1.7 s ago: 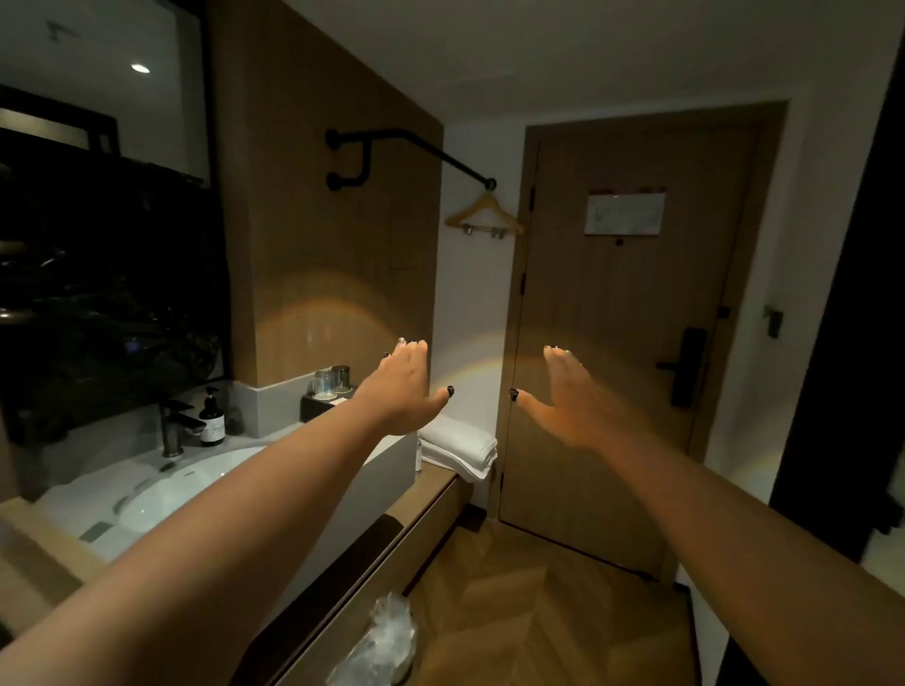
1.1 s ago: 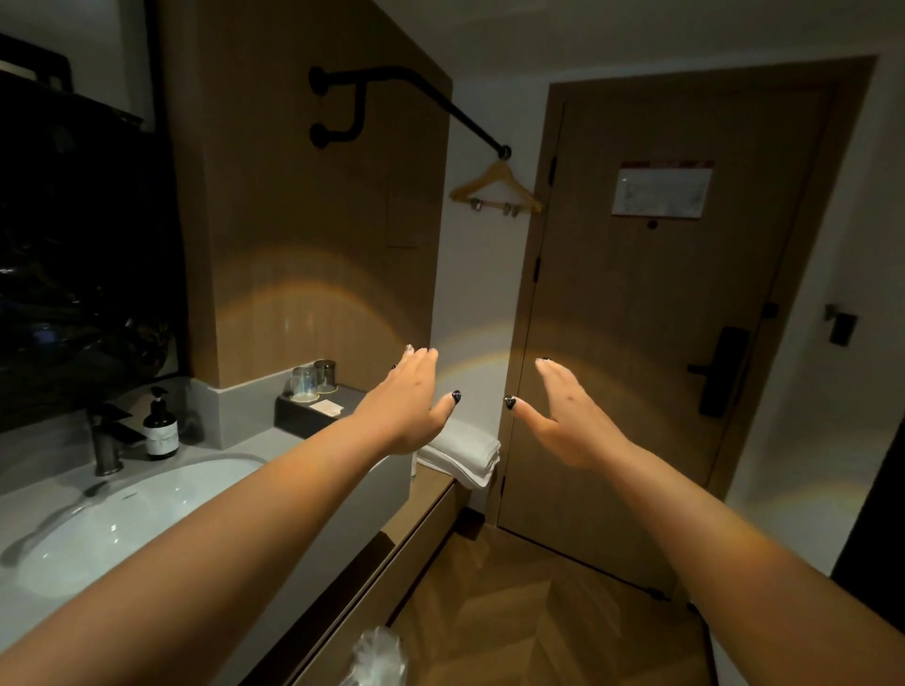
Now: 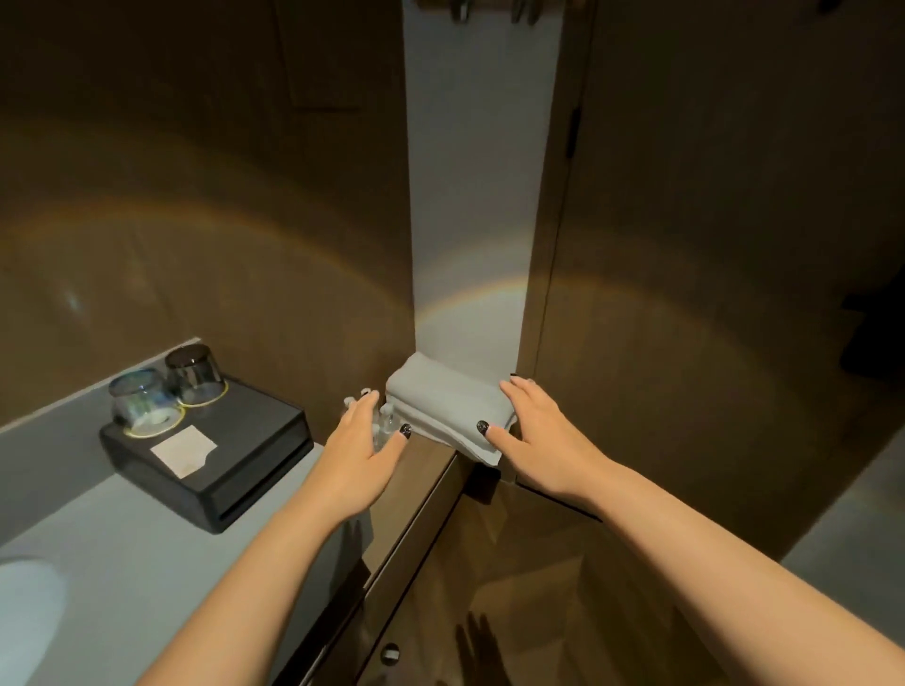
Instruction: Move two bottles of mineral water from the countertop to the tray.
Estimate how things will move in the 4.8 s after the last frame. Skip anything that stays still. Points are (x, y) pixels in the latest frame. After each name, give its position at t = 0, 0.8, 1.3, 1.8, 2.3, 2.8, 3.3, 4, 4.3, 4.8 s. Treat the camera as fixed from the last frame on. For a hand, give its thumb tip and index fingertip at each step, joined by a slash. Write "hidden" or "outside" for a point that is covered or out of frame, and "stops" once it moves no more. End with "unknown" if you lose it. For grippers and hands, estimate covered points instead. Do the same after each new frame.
clear water bottle with white cap: hidden hidden (379, 444) (379, 444) (378, 443) (374, 410) (379, 415) (385, 450) (382, 440) (379, 349)
clear water bottle with white cap: (386, 421) (386, 421) (386, 421) (386, 421) (386, 421) (386, 421) (386, 421) (388, 424) (388, 399) (385, 288)
left hand: (405, 427)/(377, 382) (398, 354)/(387, 355) (386, 370)/(368, 373) (385, 419)/(366, 419) (377, 430)/(368, 426) (348, 384)/(345, 382) (349, 397)/(362, 388) (353, 438)/(366, 431) (353, 425)/(364, 419) (349, 333)/(367, 328)
right hand: (485, 419)/(501, 371) (431, 338)/(434, 326) (423, 338)/(419, 334) (413, 384)/(403, 380) (407, 406)/(397, 396) (388, 411)/(370, 399) (394, 416)/(386, 409) (383, 412)/(380, 409) (385, 384)/(382, 379) (374, 265)/(367, 260)

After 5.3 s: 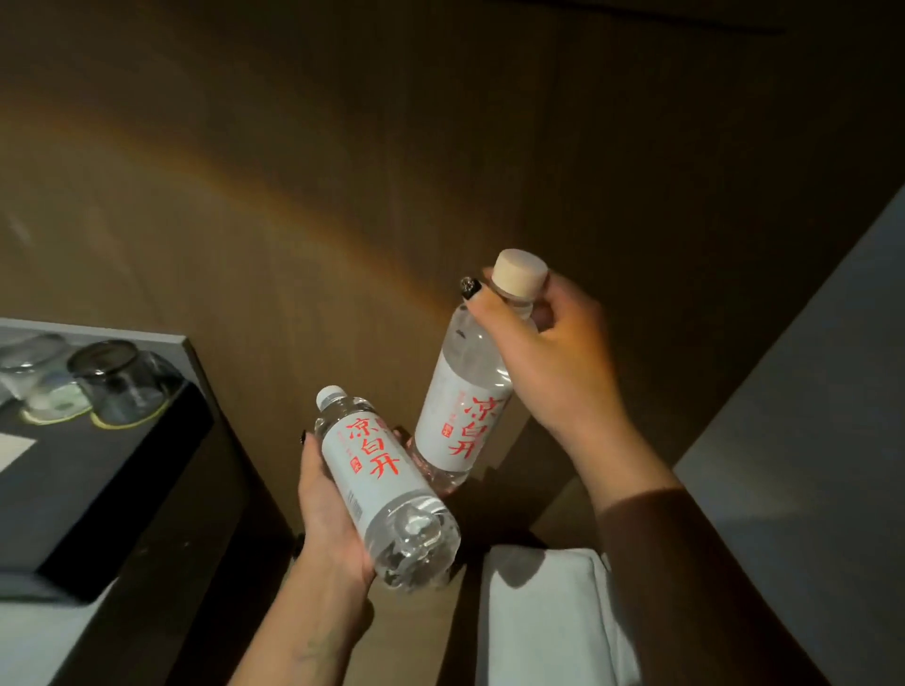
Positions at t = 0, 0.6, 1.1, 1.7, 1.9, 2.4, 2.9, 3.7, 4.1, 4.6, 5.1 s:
clear water bottle with white cap: (379, 484) (251, 531) outside outside outside outside outside outside outside outside outside
clear water bottle with white cap: (471, 382) (381, 427) outside outside outside outside outside outside outside outside outside
left hand: (323, 423)/(382, 433) (190, 444)/(281, 467) outside outside outside outside outside outside outside outside outside
right hand: (463, 301)/(474, 287) (410, 357)/(370, 379) outside outside outside outside outside outside outside outside outside

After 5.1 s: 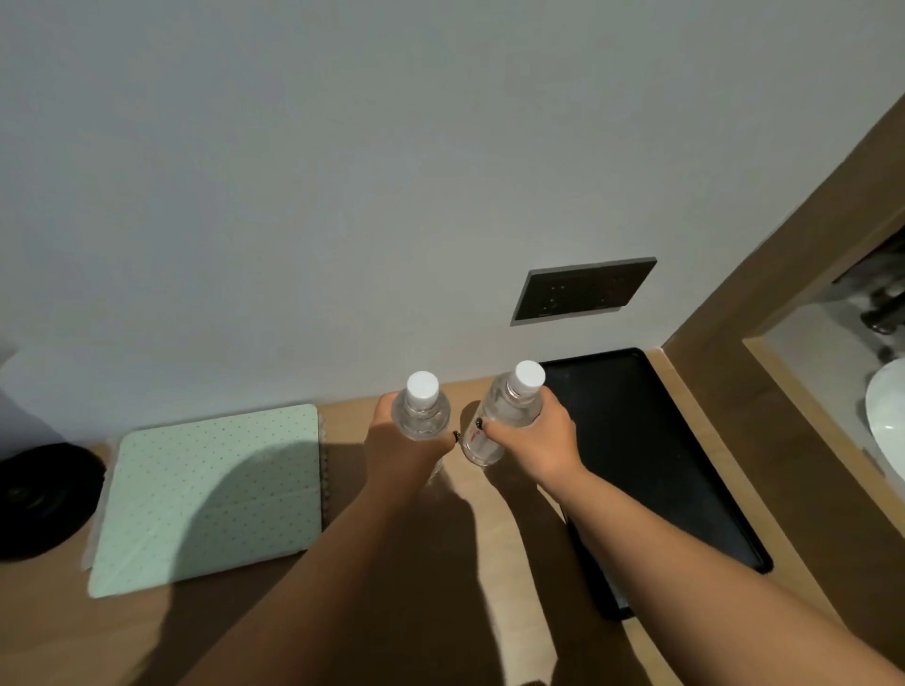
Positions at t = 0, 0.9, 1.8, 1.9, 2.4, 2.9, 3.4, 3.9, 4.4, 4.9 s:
clear water bottle with white cap: (421, 421) (557, 555) hidden hidden hidden hidden hidden hidden hidden hidden
clear water bottle with white cap: (503, 413) (644, 511) hidden hidden hidden hidden hidden hidden hidden hidden
left hand: (453, 441)/(415, 401) (835, 481)/(783, 390) outside outside outside outside outside outside outside outside
right hand: (481, 424)/(510, 389) (846, 530)/(891, 437) outside outside outside outside outside outside outside outside

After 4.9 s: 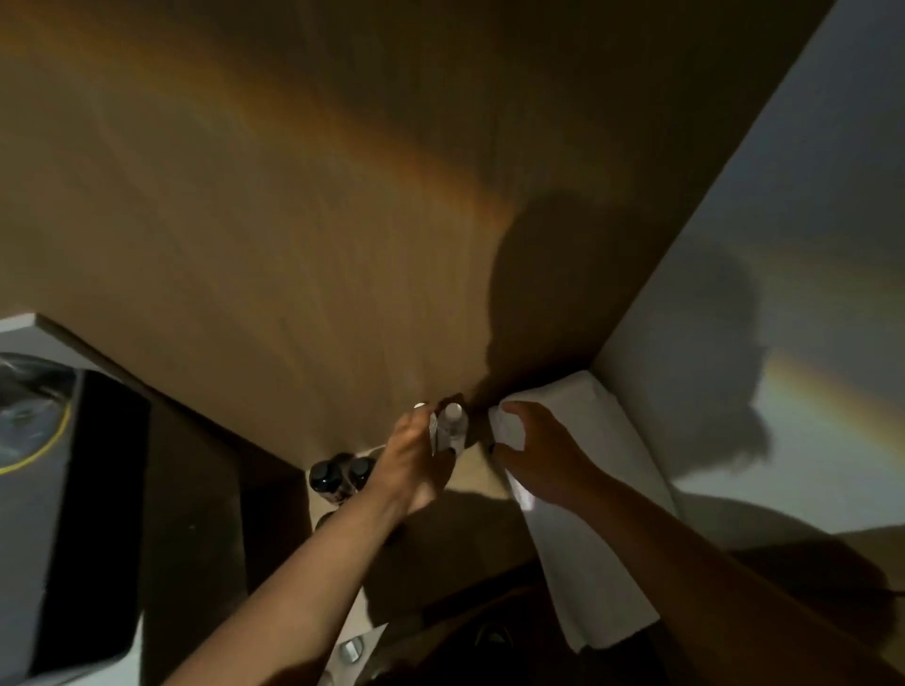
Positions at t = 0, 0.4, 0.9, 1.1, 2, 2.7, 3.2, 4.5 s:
clear water bottle with white cap: (421, 416) (421, 416) (427, 433) (418, 435) (423, 457) (391, 465) (381, 480) (462, 482)
clear water bottle with white cap: (451, 429) (451, 429) (451, 429) (451, 429) (451, 429) (435, 421) (450, 431) (596, 364)
left hand: (448, 445)/(438, 408) (435, 432)/(427, 395) (424, 426)/(423, 408) (411, 430)/(405, 414) (413, 437)/(402, 423) (374, 428)/(391, 432) (373, 440)/(385, 448) (382, 436)/(474, 401)
right hand: (491, 440)/(501, 398) (472, 440)/(474, 420) (468, 463)/(467, 454) (457, 482)/(457, 465) (424, 497)/(436, 468) (425, 421)/(431, 399) (457, 408)/(457, 393) (729, 167)/(718, 71)

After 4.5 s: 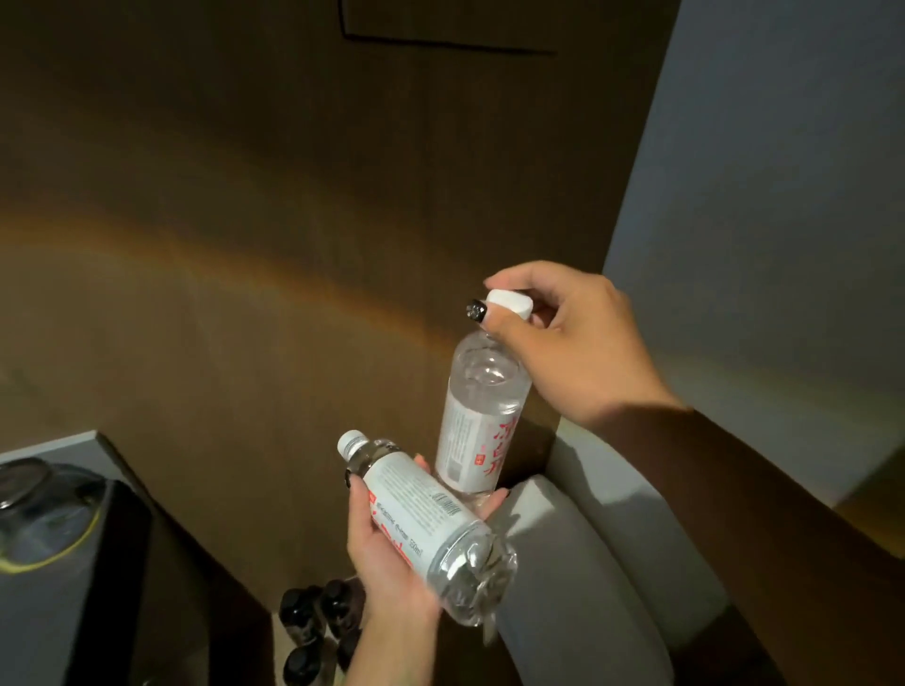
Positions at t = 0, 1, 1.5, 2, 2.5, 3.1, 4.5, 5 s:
clear water bottle with white cap: (423, 523) outside hidden hidden hidden hidden hidden hidden
clear water bottle with white cap: (482, 403) outside outside hidden hidden hidden hidden hidden
left hand: (366, 466)/(424, 448) outside unknown
right hand: (484, 306)/(480, 279) outside unknown

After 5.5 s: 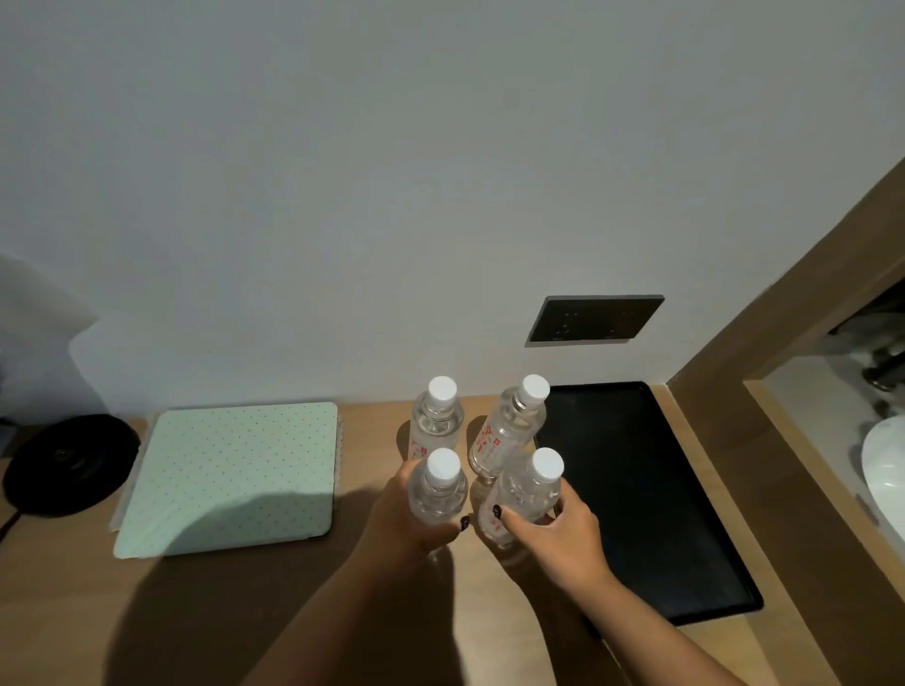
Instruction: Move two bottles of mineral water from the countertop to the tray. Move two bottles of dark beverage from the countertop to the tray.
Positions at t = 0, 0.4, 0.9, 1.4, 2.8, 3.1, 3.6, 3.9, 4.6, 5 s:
left hand: (460, 531)/(443, 467) (474, 495)/(446, 415) (729, 539)/(698, 415) outside outside outside outside outside outside outside
right hand: (496, 518)/(523, 474) (517, 504)/(546, 443) (752, 579)/(817, 500) outside outside outside outside outside outside outside

